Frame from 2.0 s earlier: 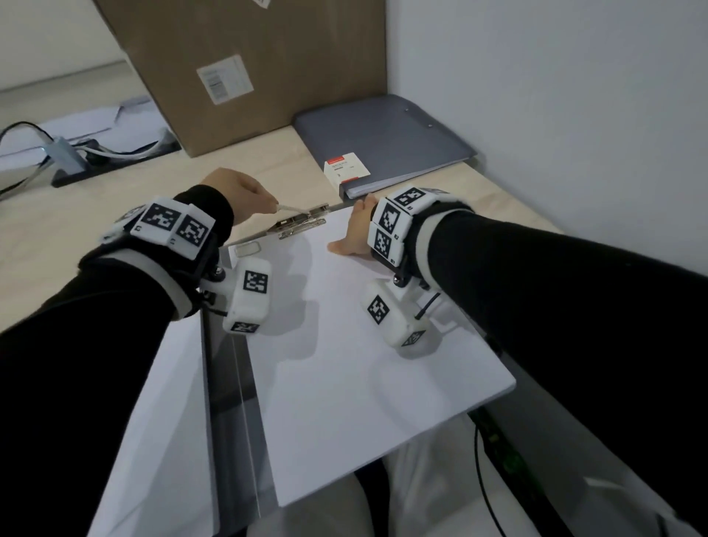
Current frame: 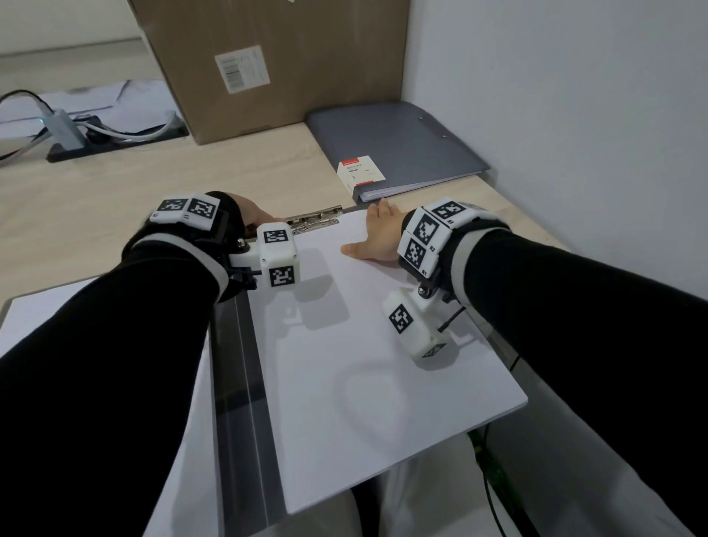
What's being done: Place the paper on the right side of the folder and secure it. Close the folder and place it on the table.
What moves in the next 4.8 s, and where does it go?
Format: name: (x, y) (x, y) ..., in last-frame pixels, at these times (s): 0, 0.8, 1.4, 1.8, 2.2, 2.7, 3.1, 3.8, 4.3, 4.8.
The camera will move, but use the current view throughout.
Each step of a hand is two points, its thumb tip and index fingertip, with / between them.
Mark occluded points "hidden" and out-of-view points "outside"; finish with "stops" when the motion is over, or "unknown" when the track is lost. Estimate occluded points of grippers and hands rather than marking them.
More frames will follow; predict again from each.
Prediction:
grey clip folder with white paper: (260, 382) (259, 375) (250, 376) (250, 376) (245, 371) (228, 377) outside (387, 352) (371, 332) (379, 342)
left hand: (271, 229)/(267, 238) (282, 230)/(261, 236) (274, 213)/(267, 224) (139, 252)/(148, 253) outside outside outside (256, 283)/(265, 295) (272, 358)/(273, 381) (260, 363)/(269, 396)
right hand: (344, 248)/(380, 203) (345, 249)/(380, 204) (347, 231)/(383, 210) (284, 271)/(309, 233) (214, 383)/(234, 311) (192, 364)/(233, 318) outside/(62, 279) (451, 253)/(461, 260) (460, 318)/(459, 309) (473, 307)/(455, 285)

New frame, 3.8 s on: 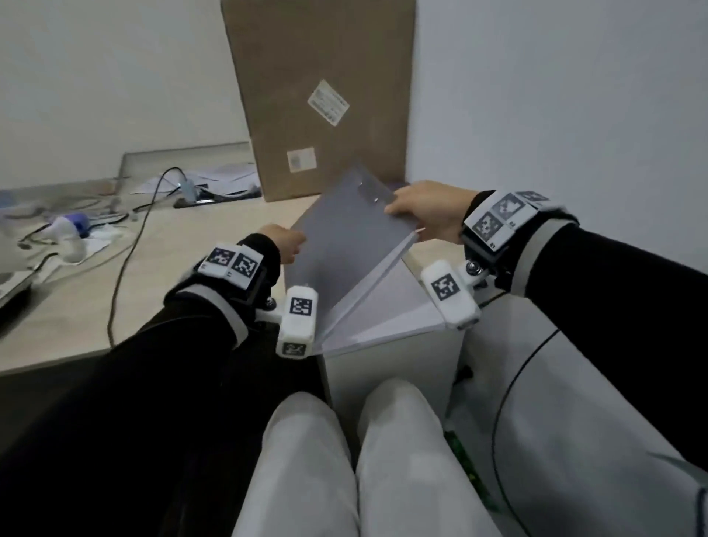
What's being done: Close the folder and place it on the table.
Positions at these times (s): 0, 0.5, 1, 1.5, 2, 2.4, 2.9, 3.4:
grey clip folder with white paper: (360, 260) (360, 281) (361, 274) (347, 264) (358, 228) (376, 198) (382, 200) (386, 200)
left hand: (306, 234)/(309, 243) (306, 287)/(306, 297) (302, 281)/(303, 303) (289, 272)/(290, 288) (303, 241)/(304, 252) (340, 207)/(342, 217) (359, 202)/(357, 210) (355, 214)/(351, 225)
right hand: (387, 218)/(386, 215) (410, 276)/(414, 280) (410, 261)/(402, 251) (406, 277)/(406, 280) (412, 232)/(410, 231) (418, 198)/(426, 204) (389, 207)/(404, 201) (394, 208)/(411, 204)

